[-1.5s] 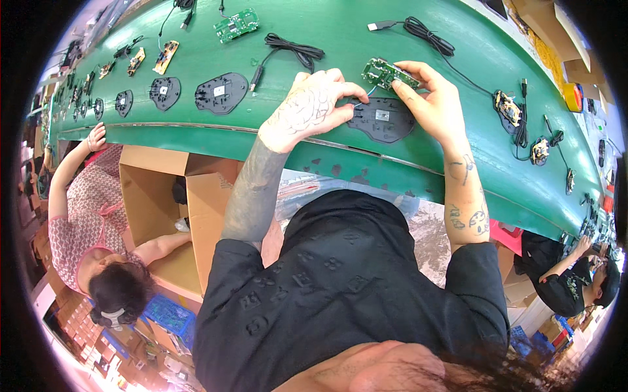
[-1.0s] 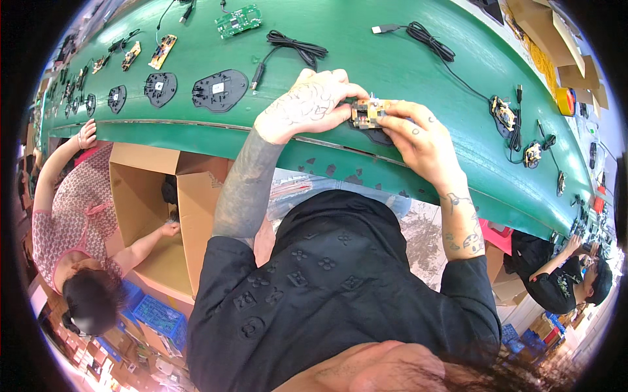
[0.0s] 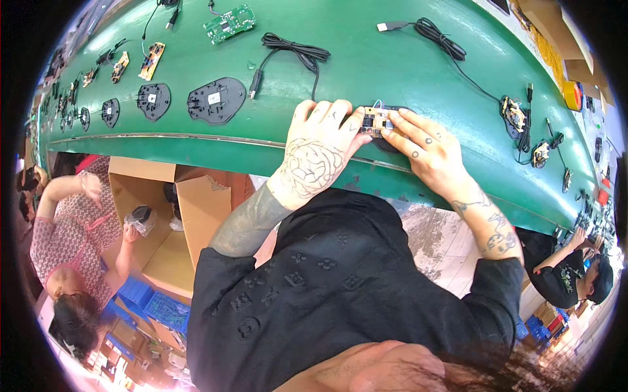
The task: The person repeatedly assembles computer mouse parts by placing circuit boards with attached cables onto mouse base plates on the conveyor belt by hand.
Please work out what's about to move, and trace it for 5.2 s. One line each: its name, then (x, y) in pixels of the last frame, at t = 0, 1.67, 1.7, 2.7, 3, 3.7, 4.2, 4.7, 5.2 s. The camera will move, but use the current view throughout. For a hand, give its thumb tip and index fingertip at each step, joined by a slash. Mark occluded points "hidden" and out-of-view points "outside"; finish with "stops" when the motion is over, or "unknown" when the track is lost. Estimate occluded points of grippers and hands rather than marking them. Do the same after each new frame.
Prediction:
circuit board with USB cable: (378, 122) (375, 117) (376, 118) (393, 111) (391, 105) (387, 89) (383, 76) (370, 88) (371, 88)
black mouse base plate: (385, 129) (383, 127) (384, 127) (397, 122) (380, 96) (371, 93) (388, 85) (380, 97) (377, 97)
left hand: (364, 139)/(360, 116) (364, 131)/(361, 103) (364, 131)/(361, 103) (358, 128)/(368, 105) (338, 80)/(338, 82) (336, 82)/(335, 84) (343, 87)/(346, 74) (330, 113)/(329, 98) (333, 97)/(334, 90)
right hand: (407, 146)/(385, 131) (389, 124)/(386, 113) (388, 124)/(386, 113) (407, 89)/(401, 79) (390, 112)/(393, 75) (367, 122)/(371, 99) (411, 97)/(426, 70) (377, 106)/(379, 78) (376, 105)/(378, 80)

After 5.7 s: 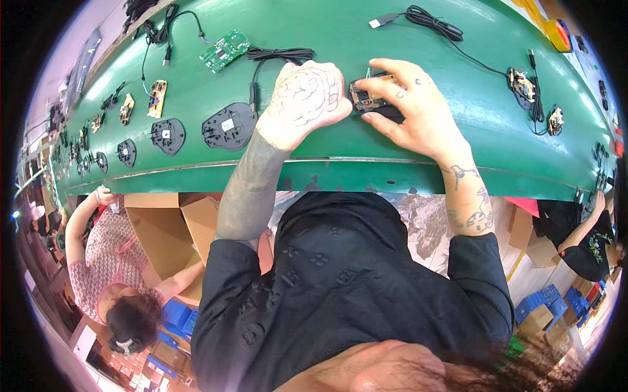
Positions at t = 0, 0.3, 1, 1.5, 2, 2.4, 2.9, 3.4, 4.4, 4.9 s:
circuit board with USB cable: (373, 93) (370, 83) (473, 77) stops
black mouse base plate: (383, 103) (373, 92) (477, 87) stops
circuit board with USB cable: (225, 50) (225, 50) (225, 50) (263, 66) (236, 85) (271, 79) (272, 84) (263, 74) (260, 122) (269, 121)
black mouse base plate: (230, 126) (230, 126) (246, 121) (265, 134) stops
left hand: (339, 95)/(336, 94) (342, 93)/(338, 74) (245, 141)/(221, 114) (279, 106)/(232, 65) (278, 110)/(249, 64) (247, 111)/(240, 106) (256, 123)/(245, 123) (258, 122)/(265, 107) (256, 119)/(266, 101) (259, 121)/(264, 100)
right hand: (372, 111)/(367, 83) (370, 106)/(364, 89) (275, 52)/(263, 23) (309, 48)/(277, 28) (267, 77)/(263, 47) (282, 70)/(285, 63) (276, 94)/(283, 59) (280, 74)/(284, 45) (288, 121)/(272, 109) (304, 131)/(290, 120)

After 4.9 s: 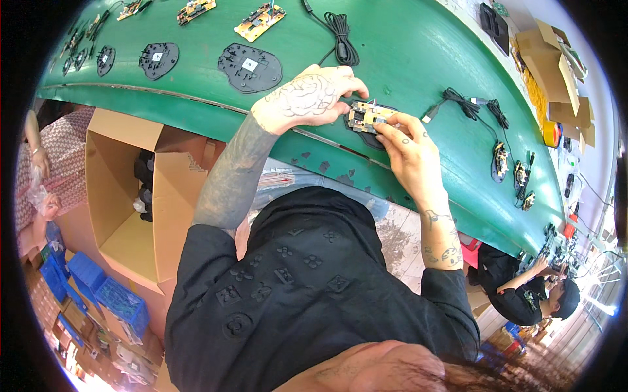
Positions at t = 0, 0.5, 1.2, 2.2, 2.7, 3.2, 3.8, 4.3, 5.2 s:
circuit board with USB cable: (372, 118) (372, 120) (372, 126) (354, 100) (356, 104) (355, 99) (348, 100) (351, 101) (439, 89)
black mouse base plate: (377, 129) (378, 128) (378, 127) (370, 108) (371, 110) (371, 105) (373, 108) (376, 107) hidden
left hand: (345, 108)/(363, 94) (351, 132)/(356, 103) (348, 135)/(354, 109) (348, 110)/(355, 85) (347, 114)/(351, 89) (343, 110)/(346, 85) (318, 94)/(326, 87) (326, 92)/(332, 88) (264, 355)/(298, 344)
right hand: (381, 139)/(378, 125) (387, 143)/(379, 128) (387, 148)/(376, 132) (381, 121)/(366, 106) (377, 116)/(374, 101) (375, 106)/(376, 102) (372, 107)/(375, 103) (376, 108)/(376, 100) (374, 64)/(380, 47)

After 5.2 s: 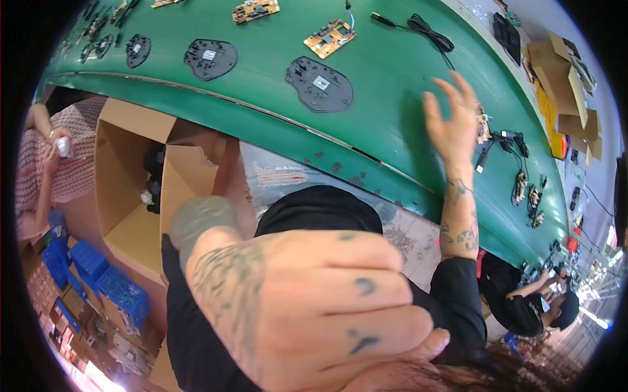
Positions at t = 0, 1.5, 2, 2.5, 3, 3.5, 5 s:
circuit board with USB cable: (329, 38) (396, 108) (396, 97) (401, 88) (385, 114) (374, 120) (373, 120)
black mouse base plate: (320, 84) (320, 84) (320, 84) (320, 84) (320, 84) (320, 84) (379, 127)
left hand: (392, 360)/(419, 346) (369, 108)/(381, 86) (348, 103)/(341, 97) (354, 106)/(361, 98) (351, 100)/(368, 95) (352, 104)/(374, 98) (349, 127)/(357, 104)
right hand: (433, 96)/(441, 81) (408, 118)/(406, 90) (394, 102)/(401, 88) (394, 91)/(409, 77) (390, 119)/(388, 99) (374, 142)/(370, 121) (383, 147)/(375, 127)

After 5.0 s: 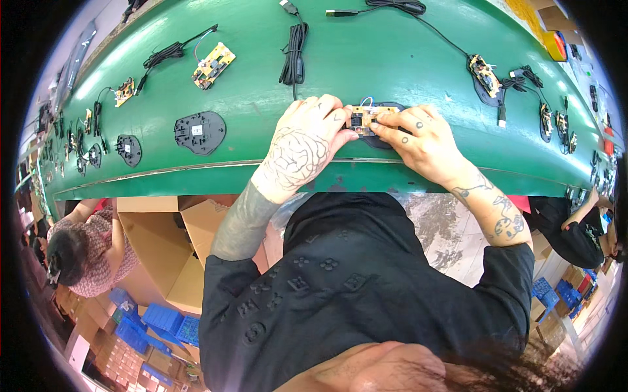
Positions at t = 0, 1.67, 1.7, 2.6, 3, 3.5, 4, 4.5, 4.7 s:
circuit board with USB cable: (371, 120) (360, 108) (358, 109) (350, 113) (349, 114) (353, 113) (336, 115) (381, 79) (393, 77)
black mouse base plate: (380, 127) (365, 119) (364, 119) (363, 119) (361, 120) (362, 121) (347, 121) (391, 89) (402, 88)
left hand: (351, 138)/(349, 111) (341, 125)/(340, 99) (342, 125)/(342, 99) (346, 122)/(345, 94) (333, 121)/(332, 97) (316, 107)/(317, 103) (318, 97)/(316, 83) (283, 104)/(272, 80) (207, 134)/(193, 116)
right hand: (393, 141)/(376, 127) (376, 128)/(372, 117) (376, 128)/(373, 118) (374, 111)/(375, 103) (373, 110)/(373, 102) (372, 112)/(372, 104) (346, 122)/(338, 105) (393, 82)/(392, 68) (408, 56)/(415, 39)

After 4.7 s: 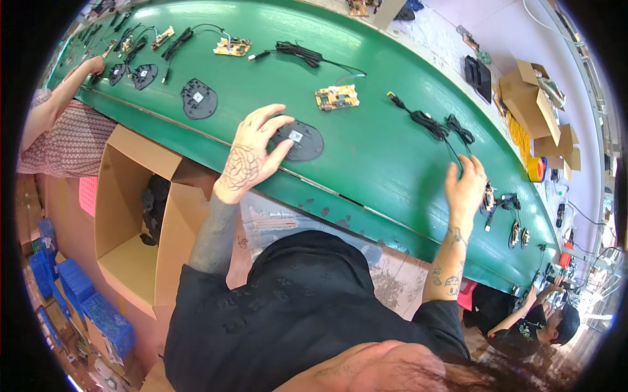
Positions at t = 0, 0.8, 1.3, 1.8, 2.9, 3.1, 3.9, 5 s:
circuit board with USB cable: (447, 178) (476, 189) stops
black mouse base plate: (446, 186) (475, 196) stops
circuit board with USB cable: (337, 97) (387, 140) (382, 147) (382, 140) (362, 168) (362, 170) (367, 167) (355, 156)
black mouse base plate: (296, 140) (370, 174) (370, 174) (370, 174) (368, 178) (367, 179) (374, 177) (357, 171)
left hand: (292, 144)/(293, 121) (362, 166)/(367, 126) (333, 154)/(329, 151) (334, 159)/(336, 152) (334, 160)/(356, 147) (336, 161)/(354, 146) (345, 181)/(351, 157) (344, 159)/(350, 141)
right hand: (447, 165)/(455, 156) (384, 145)/(376, 138) (374, 155)/(378, 142) (374, 146)/(387, 130) (366, 185)/(362, 171) (368, 186)/(363, 174) (375, 193)/(364, 175) (344, 172)/(355, 153)

